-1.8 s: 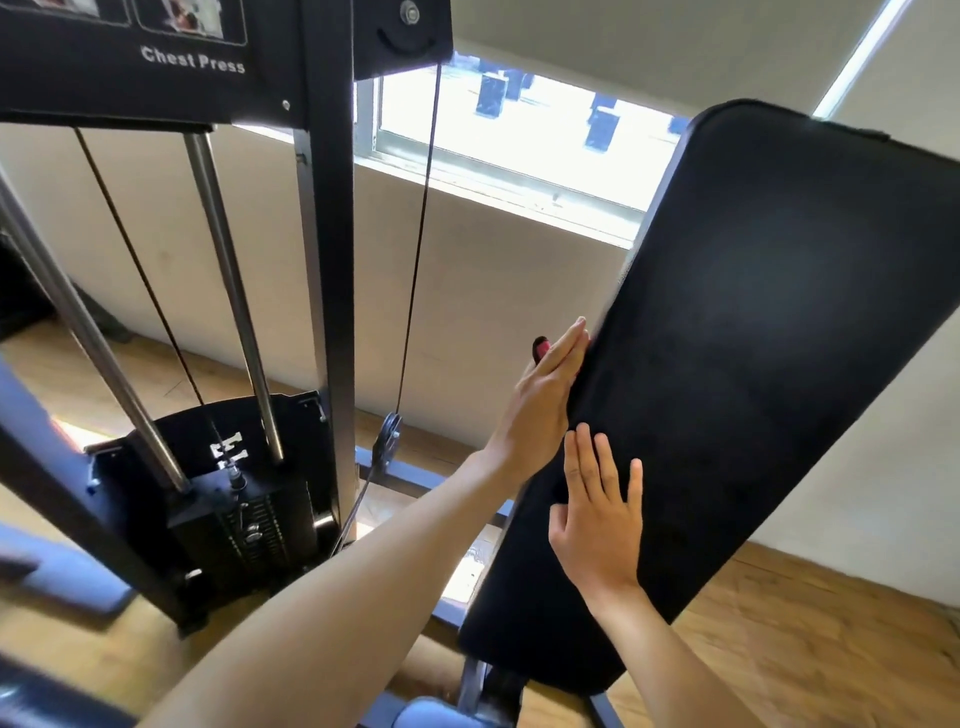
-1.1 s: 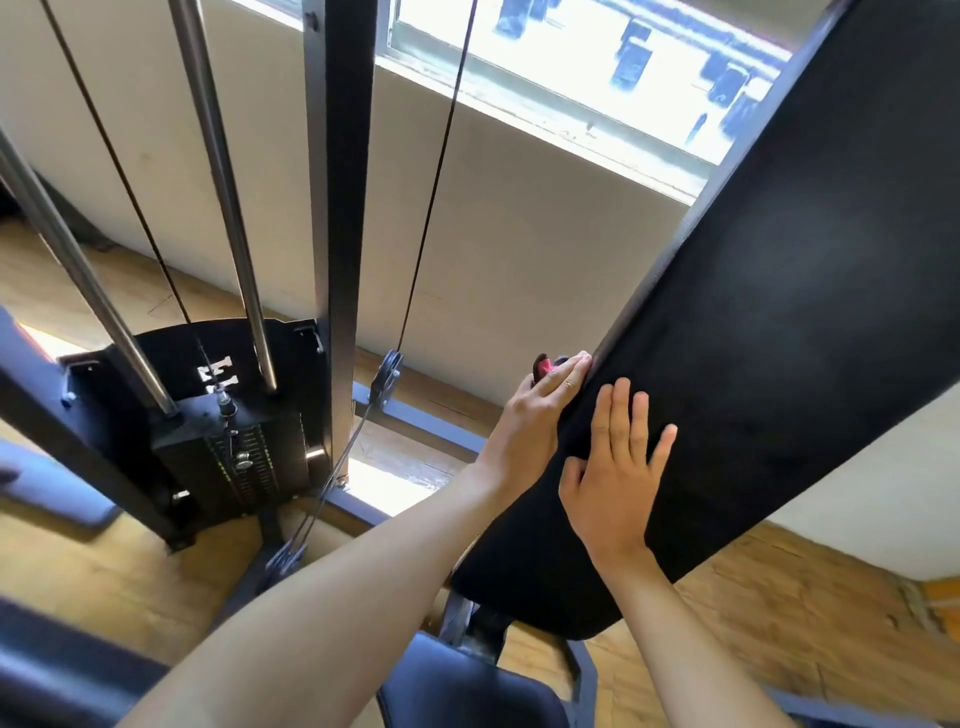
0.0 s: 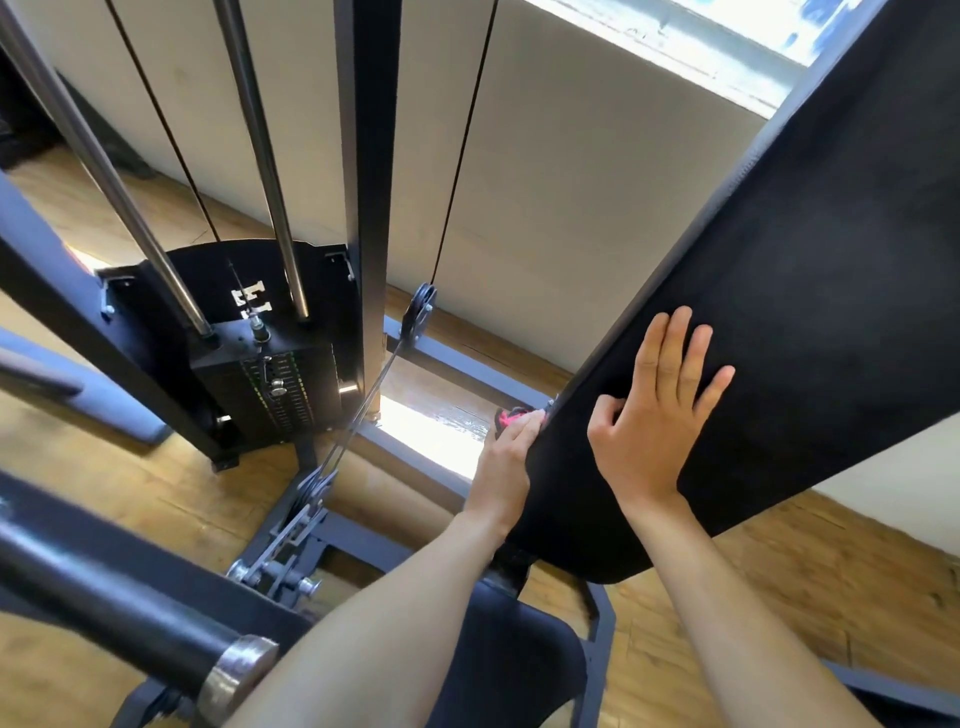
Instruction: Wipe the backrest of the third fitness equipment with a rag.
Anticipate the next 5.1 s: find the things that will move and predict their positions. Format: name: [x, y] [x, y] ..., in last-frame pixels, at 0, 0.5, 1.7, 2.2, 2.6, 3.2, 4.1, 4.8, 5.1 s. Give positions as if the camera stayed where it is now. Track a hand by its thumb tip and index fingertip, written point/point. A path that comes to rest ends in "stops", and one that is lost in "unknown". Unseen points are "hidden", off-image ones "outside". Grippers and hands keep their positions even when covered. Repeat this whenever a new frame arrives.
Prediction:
pink rag with black trim: [511, 419] [473, 463] [450, 497] [498, 431] [620, 351] outside outside outside outside
left hand: [529, 446]/[538, 409] [511, 464]/[521, 457] [482, 508]/[502, 501] [529, 460]/[536, 430] [648, 405]/[681, 333] outside outside outside outside
right hand: [628, 390]/[674, 318] [626, 386]/[672, 318] [627, 388]/[673, 321] [635, 412]/[666, 326] [713, 423]/[775, 320] outside outside outside outside

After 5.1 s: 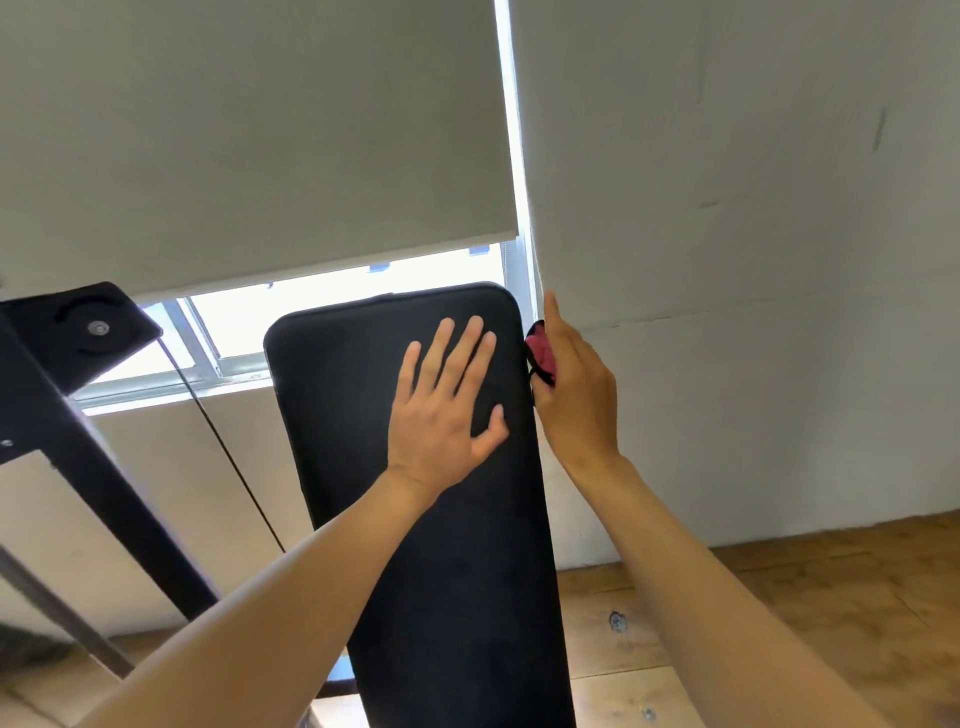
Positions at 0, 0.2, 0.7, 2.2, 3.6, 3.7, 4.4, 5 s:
pink rag with black trim: [540, 351] [538, 362] [551, 342] [555, 482] [577, 630] hidden hidden hidden
left hand: [493, 396]/[478, 330] [490, 395]/[479, 331] [489, 395]/[480, 331] [499, 406]/[500, 343] [519, 475]/[547, 430] [519, 472]/[545, 429] stops
right hand: [526, 369]/[550, 298] [524, 378]/[538, 326] [541, 338]/[543, 295] [532, 480]/[539, 421] [568, 648]/[557, 607] [570, 660]/[558, 620] outside/[570, 692] outside

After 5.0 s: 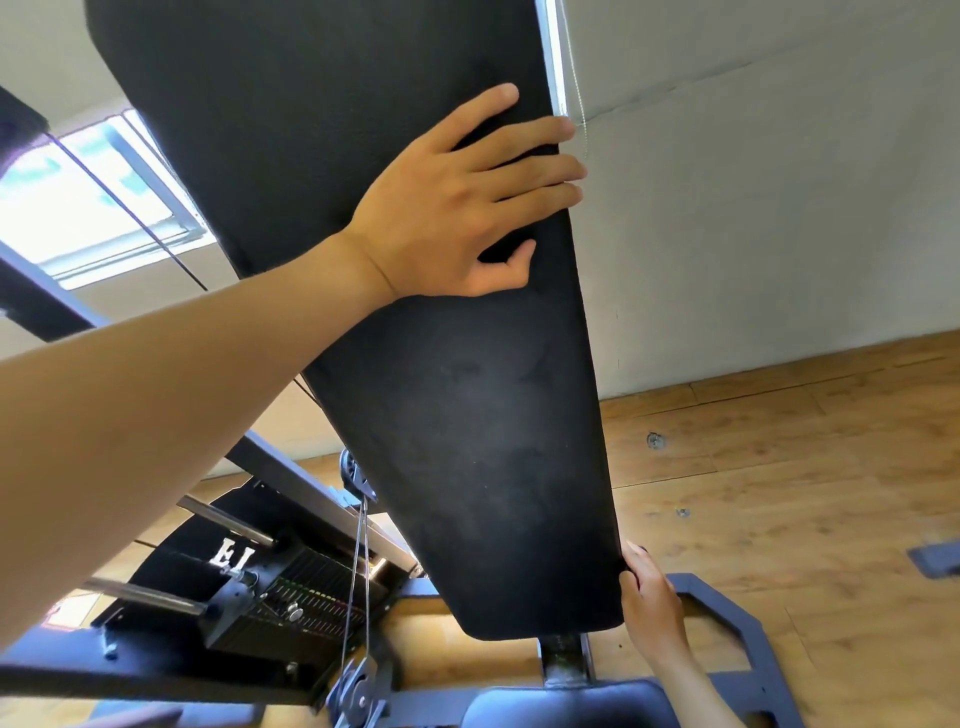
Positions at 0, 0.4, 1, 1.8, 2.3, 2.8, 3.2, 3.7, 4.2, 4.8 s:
pink rag with black trim: hidden hidden hidden [626, 616] [629, 592] [620, 525] [611, 473] [594, 307] [559, 61] outside
left hand: [536, 216]/[565, 159] [529, 223]/[572, 160] [578, 488]/[611, 441] [580, 486]/[612, 442] [581, 488]/[613, 445] [585, 496]/[617, 446] [562, 476]/[579, 402] [543, 435]/[573, 363] [538, 431]/[571, 361] [534, 426]/[567, 360]
right hand: [630, 572]/[610, 536] [630, 575]/[604, 540] [627, 587]/[610, 554] [626, 609]/[609, 588] [632, 596]/[617, 563] [622, 523]/[603, 496] [618, 450]/[600, 423] [605, 270]/[585, 233] outside outside

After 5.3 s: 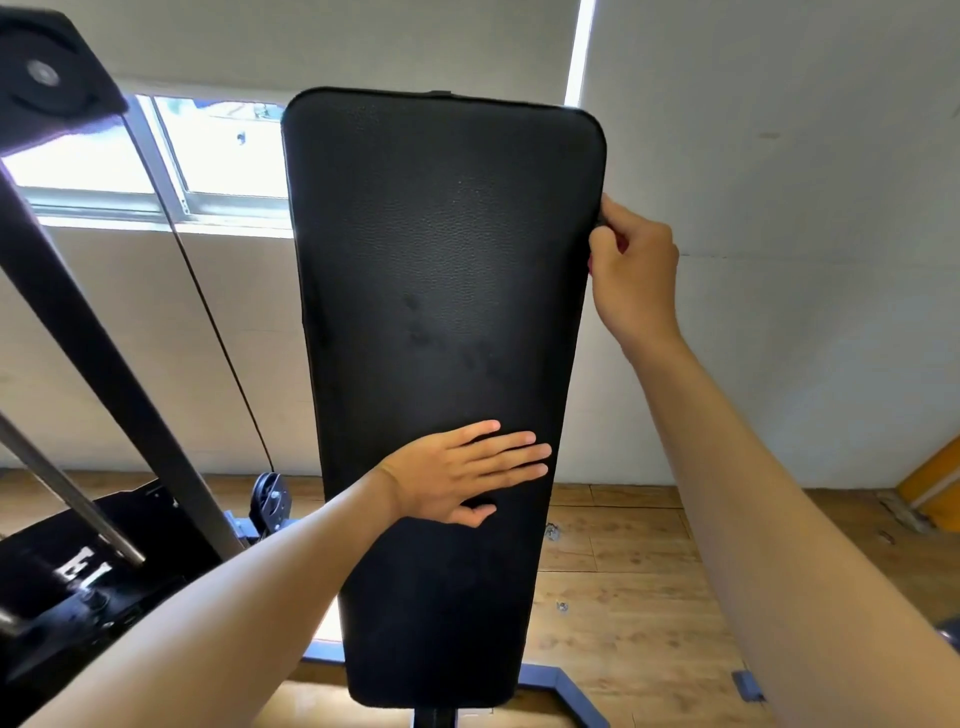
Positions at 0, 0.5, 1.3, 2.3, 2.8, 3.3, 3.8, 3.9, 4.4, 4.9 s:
pink rag with black trim: [603, 240] [593, 337] [554, 477] hidden hidden hidden [521, 673] [524, 663] [531, 626] [541, 561]
right hand: [606, 234]/[565, 208] [589, 326]/[578, 284] [569, 462]/[556, 428] [539, 595]/[529, 560] [525, 664]/[510, 646] [520, 672]/[502, 664] [519, 676]/[504, 665] [521, 668]/[507, 655] [532, 626]/[523, 602] [548, 539]/[535, 521]

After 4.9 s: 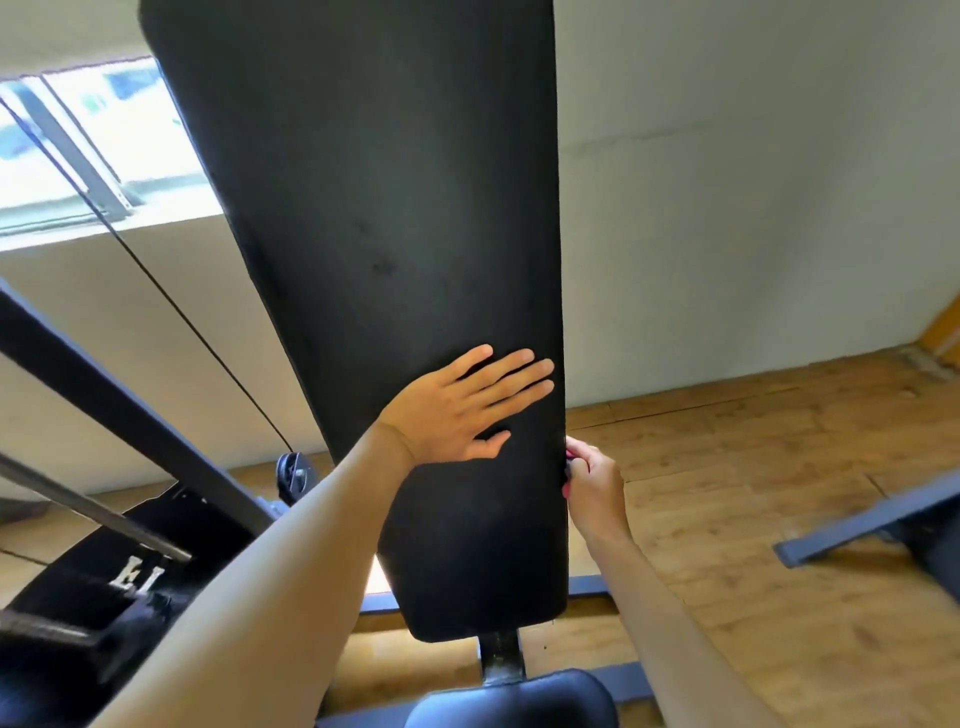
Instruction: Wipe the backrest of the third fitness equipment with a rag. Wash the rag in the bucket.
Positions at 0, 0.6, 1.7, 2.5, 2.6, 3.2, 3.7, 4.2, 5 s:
pink rag with black trim: [569, 474] hidden outside outside outside [427, 419] outside outside hidden
left hand: [512, 426]/[547, 371] [511, 424]/[544, 370] [504, 426]/[536, 366] [513, 433]/[548, 366] [498, 407]/[519, 335] [417, 529]/[371, 437] outside unknown
right hand: [572, 453]/[555, 438] [570, 336]/[548, 316] outside outside outside [432, 465]/[405, 399] outside outside unknown

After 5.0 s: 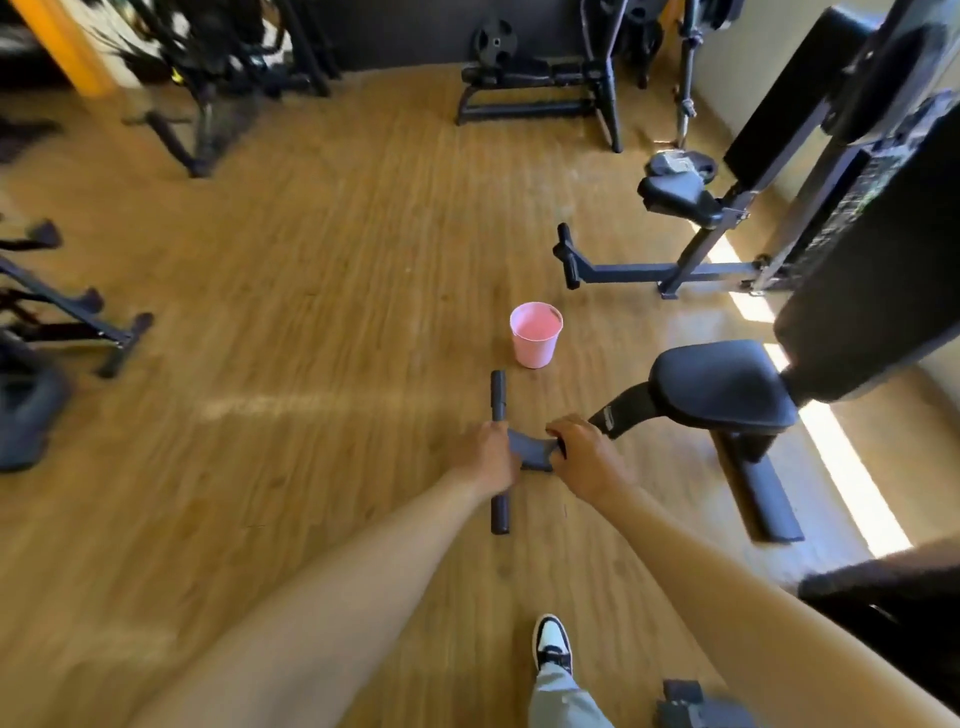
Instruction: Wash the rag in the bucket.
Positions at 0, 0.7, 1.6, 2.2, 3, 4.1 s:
pink rag with black trim: [559, 444] [475, 271] [520, 259] [532, 331] [533, 342] [531, 295]
left hand: [509, 456]/[504, 431] [444, 265]/[443, 259] [495, 242]/[504, 242] [516, 326]/[533, 323] [520, 338]/[534, 337] [526, 288]/[542, 292]
right hand: [559, 454]/[550, 440] [476, 277]/[471, 275] [518, 256]/[524, 257] [525, 330]/[540, 331] [529, 337]/[540, 339] [531, 299]/[534, 298]

